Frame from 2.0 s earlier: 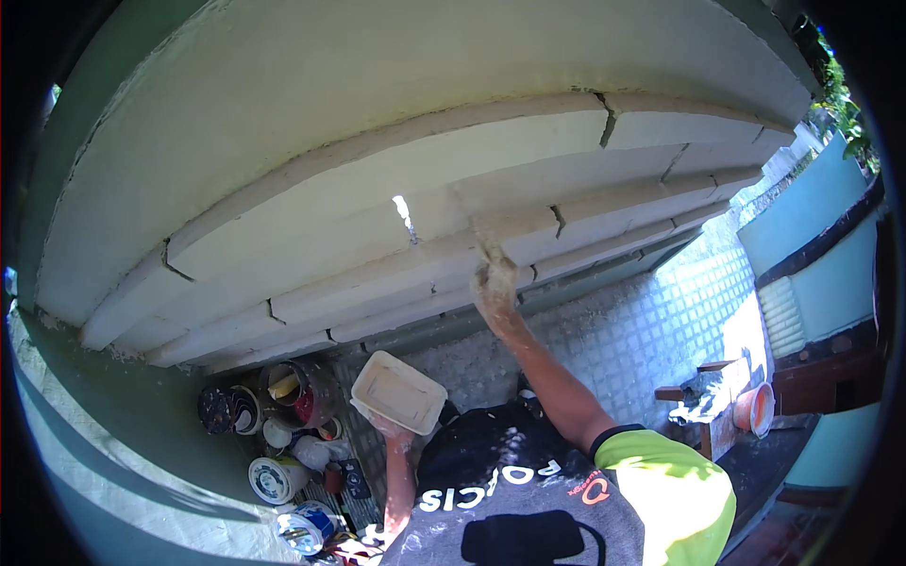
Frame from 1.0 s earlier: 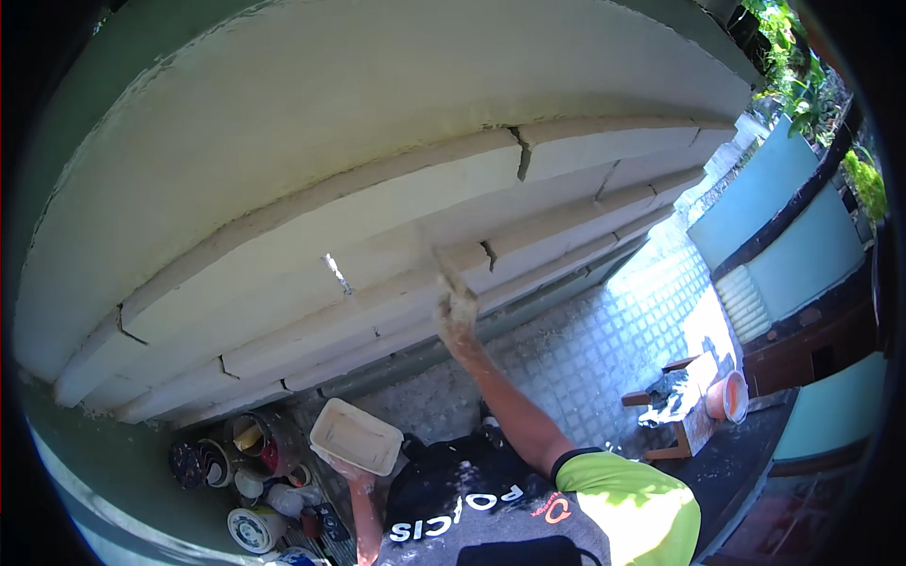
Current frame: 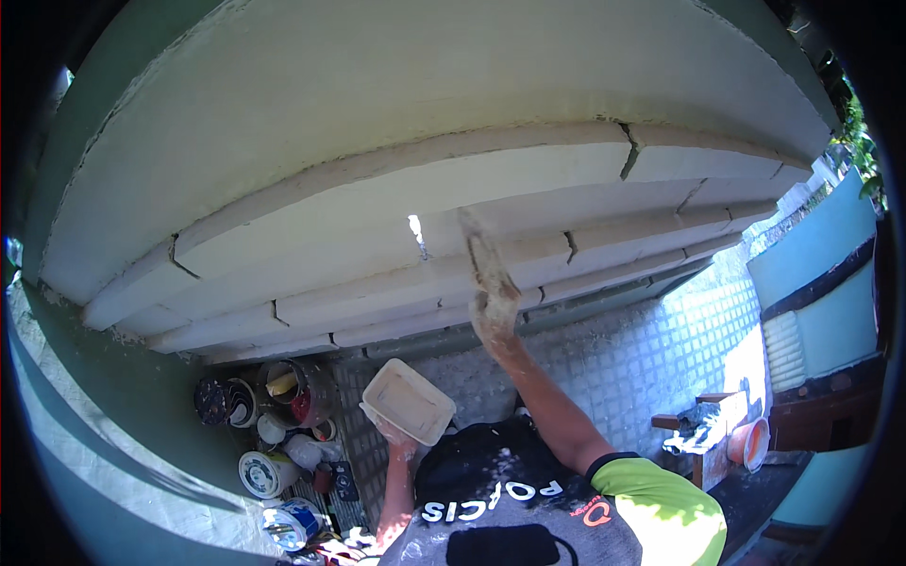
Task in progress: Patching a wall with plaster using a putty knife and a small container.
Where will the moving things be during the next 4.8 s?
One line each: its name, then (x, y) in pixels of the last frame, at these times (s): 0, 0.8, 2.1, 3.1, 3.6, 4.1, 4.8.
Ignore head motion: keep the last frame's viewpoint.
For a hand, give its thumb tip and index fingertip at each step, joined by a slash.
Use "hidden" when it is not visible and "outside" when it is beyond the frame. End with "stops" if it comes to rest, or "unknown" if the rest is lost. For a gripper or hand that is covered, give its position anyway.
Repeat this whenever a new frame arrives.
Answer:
small rectangular plastic plaster container: hidden hidden (384, 383) (366, 372) (369, 373) (373, 365) (385, 364)
wide red plaster-covered putty scraper: (481, 255) (448, 249) (532, 220) (387, 361) (386, 363) (380, 379) (385, 384)
right hand: (483, 283)/(484, 235) (462, 280)/(450, 241) (520, 232)/(529, 216) (405, 387)/(390, 365) (399, 369)/(387, 340) (389, 393)/(371, 373) (389, 388)/(385, 372)

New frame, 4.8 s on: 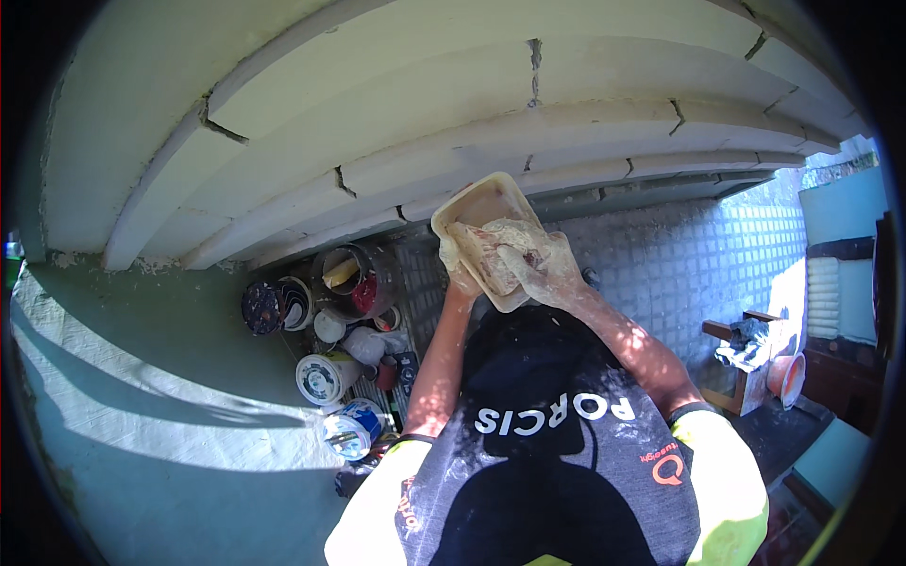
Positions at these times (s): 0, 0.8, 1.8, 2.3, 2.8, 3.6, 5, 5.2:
small rectangular plastic plaster container: (486, 231) (480, 232) (482, 250) (483, 259) (453, 292) (467, 291) stops
wide red plaster-covered putty scraper: (494, 252) (508, 261) (528, 280) (554, 223) (604, 72) (602, 93) (648, 79) (567, 89)
left hand: (437, 243)/(466, 207) (452, 250)/(459, 201) (471, 240)/(476, 203) (424, 276)/(448, 226) (394, 308)/(413, 267) (408, 300)/(435, 262) (403, 307)/(432, 272) (407, 303)/(435, 271)
right hand: (500, 257)/(493, 237) (517, 250)/(507, 227) (521, 263)/(506, 234) (571, 222)/(572, 193) (592, 104)/(579, 77) (595, 132)/(578, 98) (628, 101)/(637, 76) (579, 117)/(580, 81)

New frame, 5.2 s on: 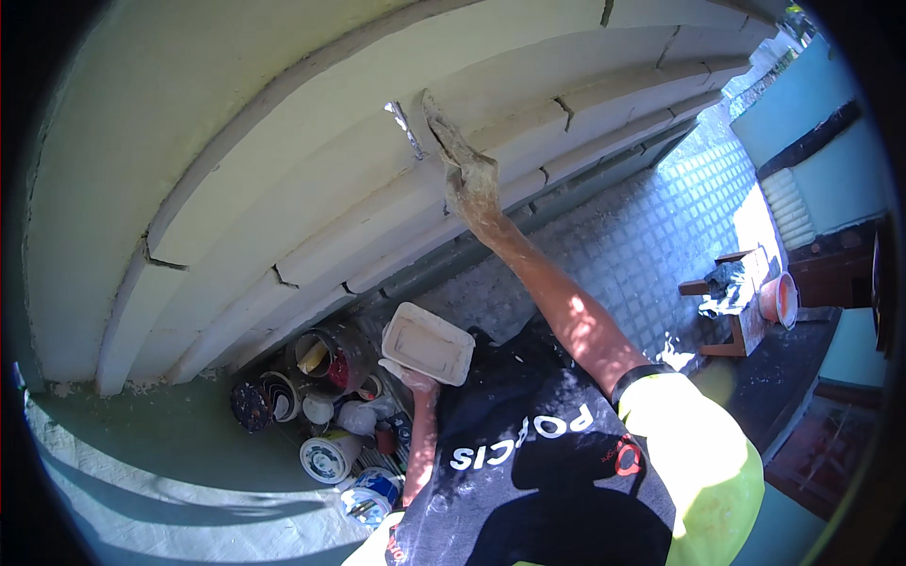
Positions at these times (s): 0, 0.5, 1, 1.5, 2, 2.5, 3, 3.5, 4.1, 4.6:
small rectangular plastic plaster container: (428, 344) (429, 341) (425, 345) (430, 338) (428, 341) (426, 344) (425, 348) (414, 317) (429, 304) (482, 263)
wide red plaster-covered putty scraper: (443, 132) (446, 141) (448, 136) (455, 146) (443, 153) (446, 143) (471, 141) (435, 275) (440, 318) (522, 288)
right hand: (463, 152)/(451, 119) (459, 147)/(453, 130) (457, 146)/(453, 125) (467, 150)/(464, 130) (460, 157)/(455, 135) (465, 150)/(460, 127) (473, 156)/(469, 137) (445, 268)/(438, 247) (443, 322)/(433, 310) (533, 274)/(523, 260)

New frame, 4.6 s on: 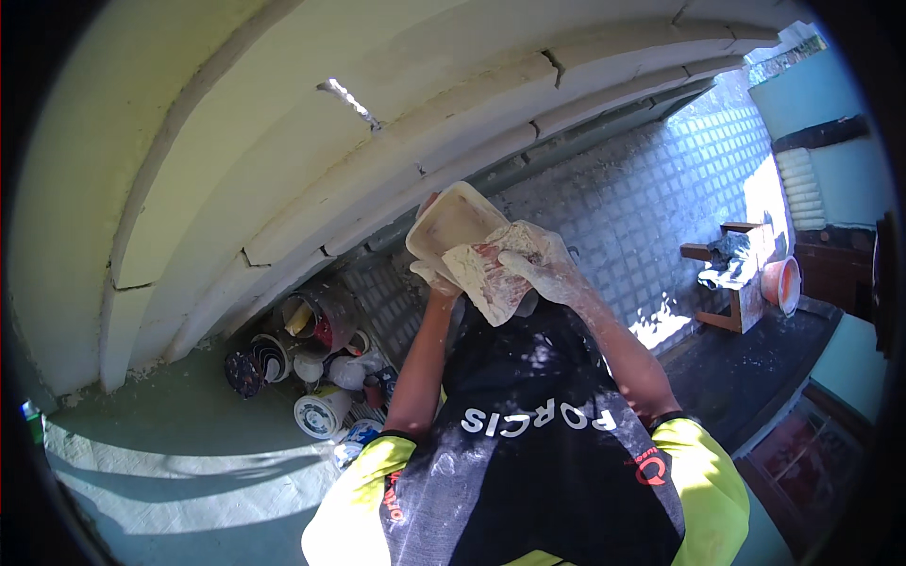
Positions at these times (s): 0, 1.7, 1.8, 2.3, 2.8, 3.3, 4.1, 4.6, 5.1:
small rectangular plastic plaster container: (457, 232) (429, 311) (431, 309) (419, 313) (426, 300) (477, 264) (555, 210) (669, 168) (746, 233)
wide red plaster-covered putty scraper: (491, 272) (429, 118) (440, 123) (409, 101) (446, 85) (501, 139) (685, 284) (722, 300) (695, 348)
left hand: (402, 266)/(433, 217) (387, 325)/(404, 294) (386, 324)/(405, 294) (379, 313)/(401, 287) (379, 305)/(401, 279) unknown
right hand: (503, 258)/(495, 239) (462, 150)/(417, 131) (468, 150)/(424, 132) (425, 117)/(420, 80) (446, 111)/(451, 85) (535, 151)/(531, 126) (680, 276)/(679, 274) (717, 310)/(717, 302) (697, 353)/(697, 349)

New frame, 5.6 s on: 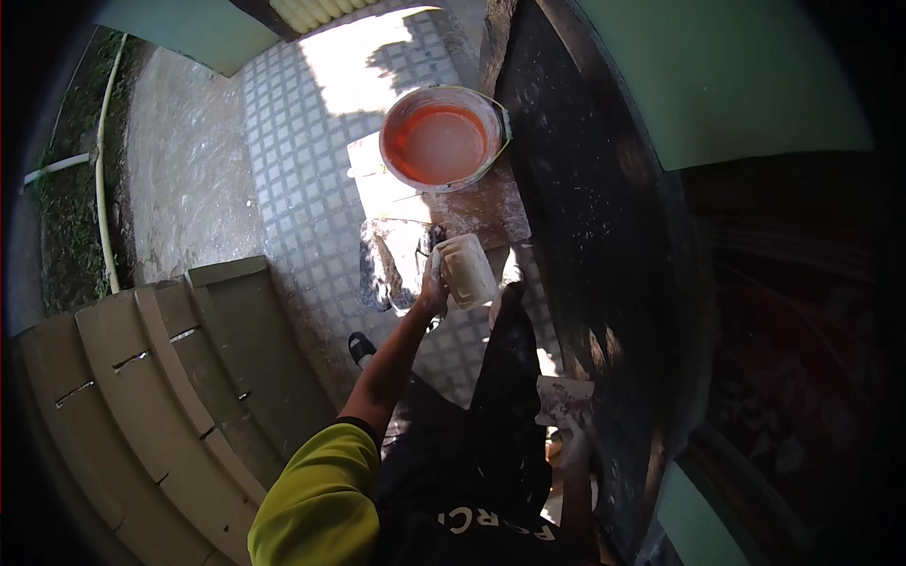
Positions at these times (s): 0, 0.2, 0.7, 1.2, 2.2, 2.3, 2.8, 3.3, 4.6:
small rectangular plastic plaster container: (466, 272) (482, 235) (477, 217) stops
wide red plaster-covered putty scraper: (565, 400) (576, 350) (502, 290) (405, 296) (338, 300) (324, 278) (438, 149) stops
small metal trowel: hidden hidden (391, 233) (391, 233) (390, 232) (413, 222) (492, 158) (458, 172) (459, 169)
left hand: (426, 255)/(440, 250) (448, 224)/(450, 220) (446, 263)/(490, 253) (376, 288)/(407, 271) (356, 306)/(322, 287) (343, 281)/(310, 265) (447, 160)/(432, 147) stops
right hand: (561, 419)/(567, 405) (582, 369)/(583, 357) (513, 305)/(512, 293) (382, 238)/(388, 226) (345, 212)/(342, 199) (379, 193)/(382, 173) (499, 145)/(510, 137) (459, 166)/(457, 158) (462, 160)/(457, 150)

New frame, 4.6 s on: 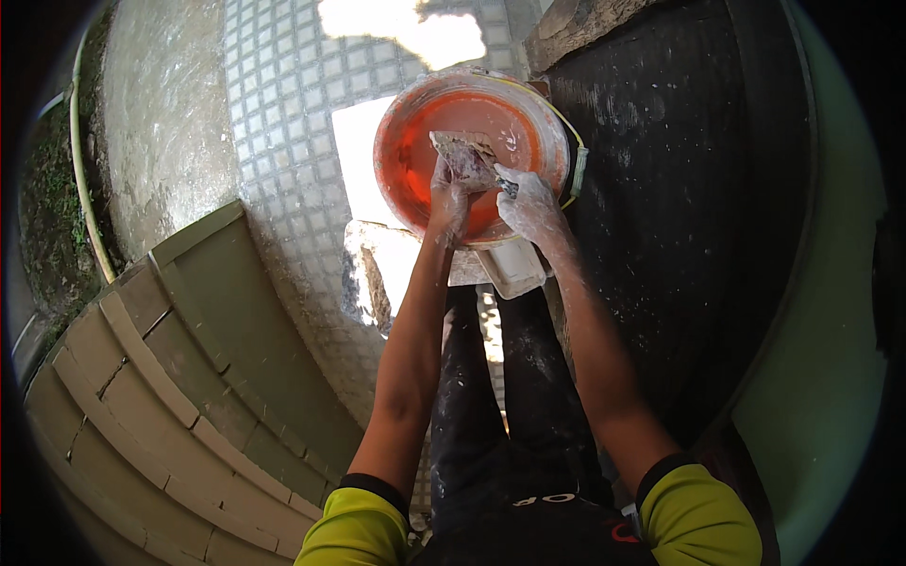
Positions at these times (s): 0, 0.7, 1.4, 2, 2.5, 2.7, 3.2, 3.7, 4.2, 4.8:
wide red plaster-covered putty scraper: (464, 157) (463, 160) (449, 156) (452, 159) (449, 163) (459, 161) (460, 164) (458, 161) (484, 165) (489, 166)
small metal trowel: (494, 170) (483, 147) (485, 177) (474, 165) (461, 166) (473, 151) (455, 177) (473, 175) (478, 179) (475, 150)
left hand: (476, 180)/(462, 144) (475, 174)/(471, 155) (459, 173)/(447, 150) (466, 172)/(463, 156) (460, 176)/(457, 160) (470, 174)/(468, 160) (466, 185)/(466, 166) (472, 182)/(464, 161) (483, 180)/(474, 156) (491, 184)/(488, 163)
right hand: (504, 194)/(500, 169) (494, 185)/(490, 169) (495, 195)/(495, 177) (491, 194)/(490, 176) (475, 206)/(474, 188) (489, 184)/(488, 166) (474, 208)/(472, 186) (493, 211)/(489, 191) (496, 211)/(491, 189) (495, 197)/(492, 179)

